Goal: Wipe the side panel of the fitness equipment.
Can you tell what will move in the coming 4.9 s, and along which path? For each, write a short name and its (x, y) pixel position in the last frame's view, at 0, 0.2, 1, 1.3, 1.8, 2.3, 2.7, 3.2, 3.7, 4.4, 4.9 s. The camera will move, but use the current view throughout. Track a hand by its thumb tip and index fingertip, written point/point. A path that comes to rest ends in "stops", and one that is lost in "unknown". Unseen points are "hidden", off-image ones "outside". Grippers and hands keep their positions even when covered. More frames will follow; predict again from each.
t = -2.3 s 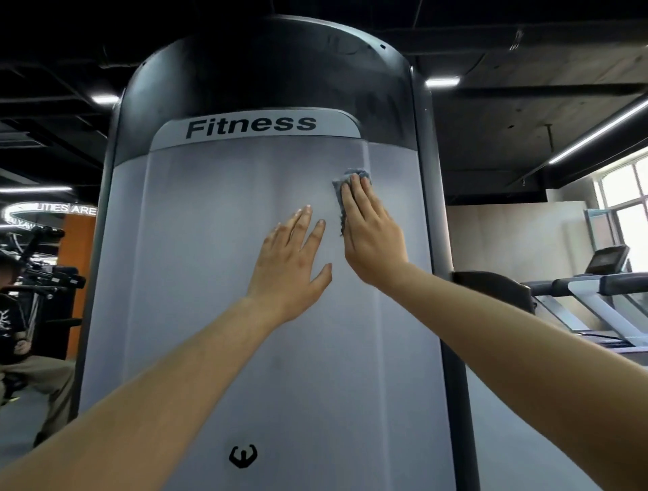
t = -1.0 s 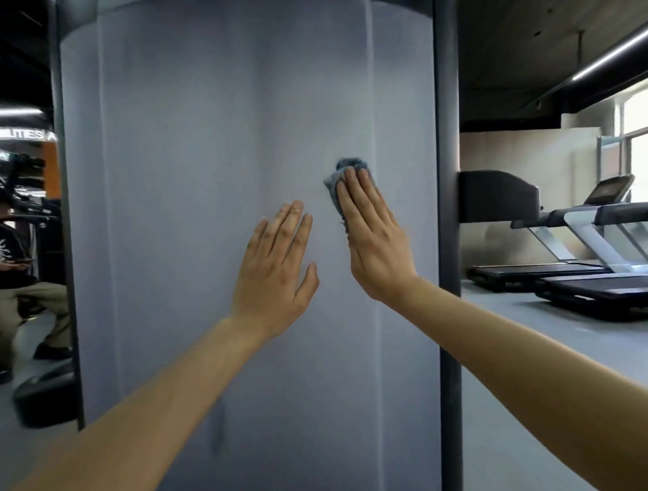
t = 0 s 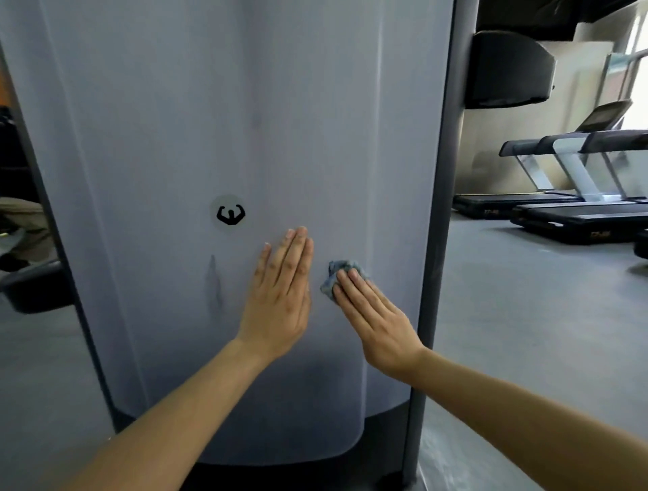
small blue-grey cleaning cloth: (344, 280) (346, 229) (345, 301) (342, 388) (335, 380) (350, 406) (362, 418) (366, 344) (369, 307) (372, 306) (377, 286)
left hand: (300, 280)/(299, 238) (297, 289)/(299, 249) (296, 334)/(311, 296) (298, 354)/(317, 318) (307, 366)/(324, 333) (311, 366)/(330, 329) (319, 362)/(336, 325) (329, 323)/(343, 288) (323, 312)/(338, 278) (339, 294)/(347, 263) (336, 294)/(350, 264)
right hand: (370, 314)/(344, 281) (376, 263)/(347, 230) (354, 338)/(349, 303) (339, 424)/(340, 389) (333, 417)/(335, 381) (333, 436)/(349, 399) (341, 455)/(363, 414) (349, 375)/(368, 343) (358, 338)/(371, 306) (368, 342)/(375, 304) (374, 319)/(379, 282)

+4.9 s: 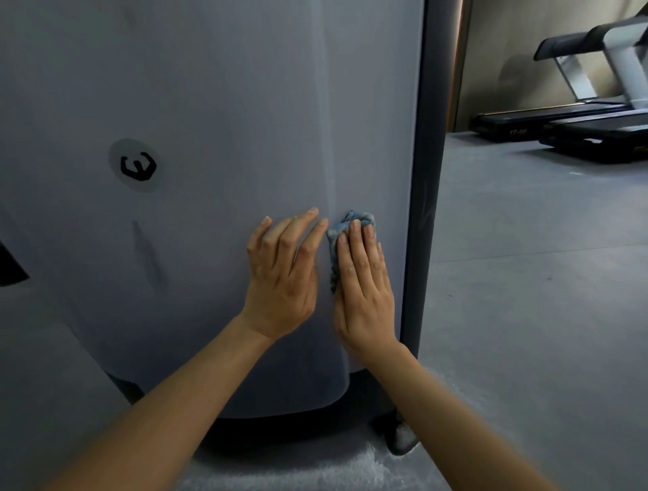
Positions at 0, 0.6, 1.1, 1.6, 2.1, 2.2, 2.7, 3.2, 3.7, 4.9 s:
small blue-grey cleaning cloth: (350, 240) (356, 202) (354, 164) outside outside outside outside outside outside outside
left hand: (299, 253)/(311, 216) (301, 215)/(300, 166) (308, 155)/(308, 98) outside outside outside outside outside outside outside
right hand: (348, 278)/(352, 236) (347, 246)/(351, 201) (345, 212)/(353, 159) outside outside outside outside outside outside outside

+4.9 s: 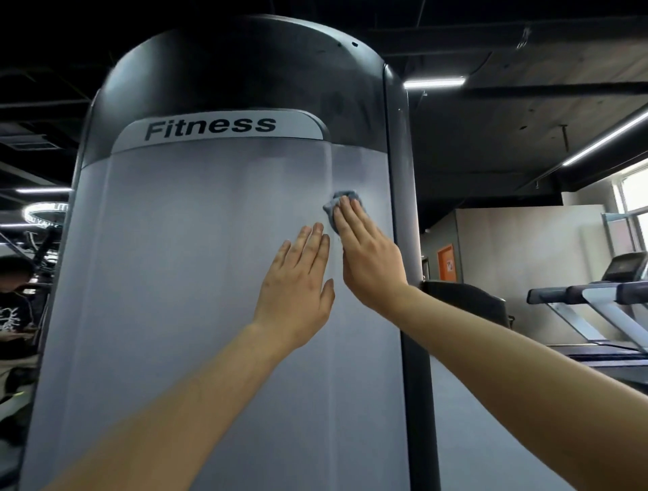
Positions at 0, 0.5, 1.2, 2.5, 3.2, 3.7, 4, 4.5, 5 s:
small blue-grey cleaning cloth: (342, 210) (353, 179) (353, 236) (368, 435) outside outside outside outside outside
left hand: (330, 274)/(321, 231) (341, 308)/(323, 247) (343, 367)/(322, 305) outside/(325, 441) outside outside outside outside outside
right hand: (351, 245)/(343, 206) (356, 203)/(353, 168) (353, 265)/(352, 234) (383, 449)/(368, 409) outside outside outside outside outside

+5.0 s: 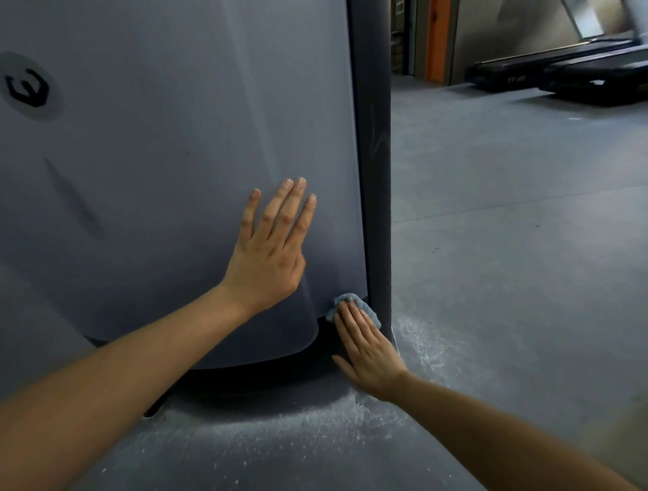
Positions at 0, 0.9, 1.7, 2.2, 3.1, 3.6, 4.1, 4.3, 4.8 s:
small blue-grey cleaning cloth: (352, 312) (356, 193) (343, 170) (328, 16) outside outside hidden hidden outside
left hand: (291, 240)/(303, 192) (294, 190)/(298, 137) (283, 158)/(279, 85) (277, 82)/outside outside outside outside outside outside
right hand: (333, 352)/(340, 311) (325, 229)/(348, 184) (334, 218)/(330, 166) (324, 88)/(316, 7) outside outside unknown

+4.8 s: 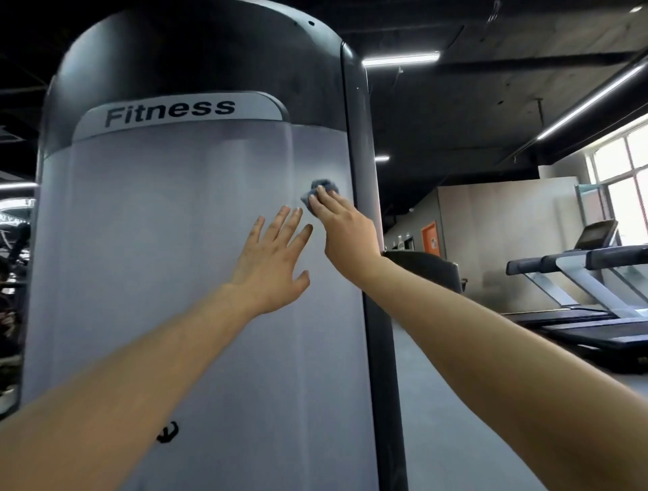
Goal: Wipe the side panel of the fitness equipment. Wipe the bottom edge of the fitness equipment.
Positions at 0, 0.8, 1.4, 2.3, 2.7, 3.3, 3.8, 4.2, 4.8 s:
small blue-grey cleaning cloth: (320, 196) outside outside outside outside outside outside outside outside
left hand: (311, 266)/(309, 219) outside outside outside outside outside outside outside outside
right hand: (332, 231)/(314, 191) outside outside outside outside outside outside outside outside

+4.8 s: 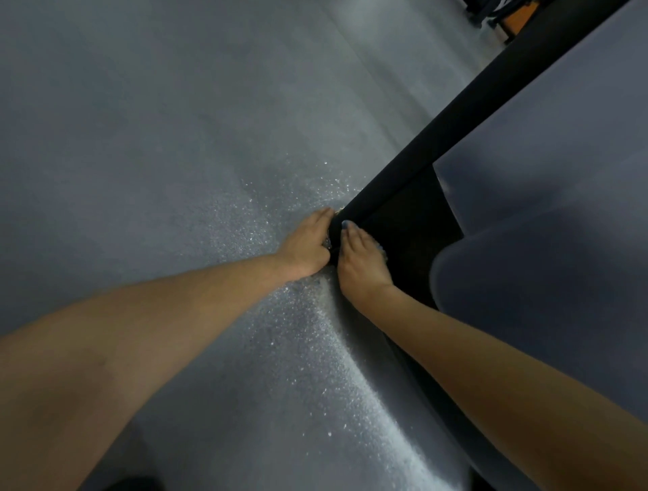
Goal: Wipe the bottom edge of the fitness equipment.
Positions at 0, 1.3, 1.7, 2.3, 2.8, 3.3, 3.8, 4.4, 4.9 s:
small blue-grey cleaning cloth: (357, 238) (371, 248) (414, 217) (425, 217) (396, 248) (384, 264) (398, 255) (413, 267) (423, 294)
left hand: (316, 252)/(328, 208) (334, 254)/(360, 217) (338, 253)/(364, 213) (337, 255)/(364, 216) (343, 258)/(373, 214) (343, 259)/(374, 219) (341, 268)/(375, 222) (343, 287)/(380, 237) (354, 303)/(390, 246)
right hand: (339, 263)/(345, 230) (356, 276)/(362, 237) (404, 265)/(413, 215) (433, 275)/(428, 216) (402, 286)/(399, 240) (370, 292)/(373, 249) (389, 303)/(391, 252) (404, 318)/(409, 270) (434, 340)/(424, 293)

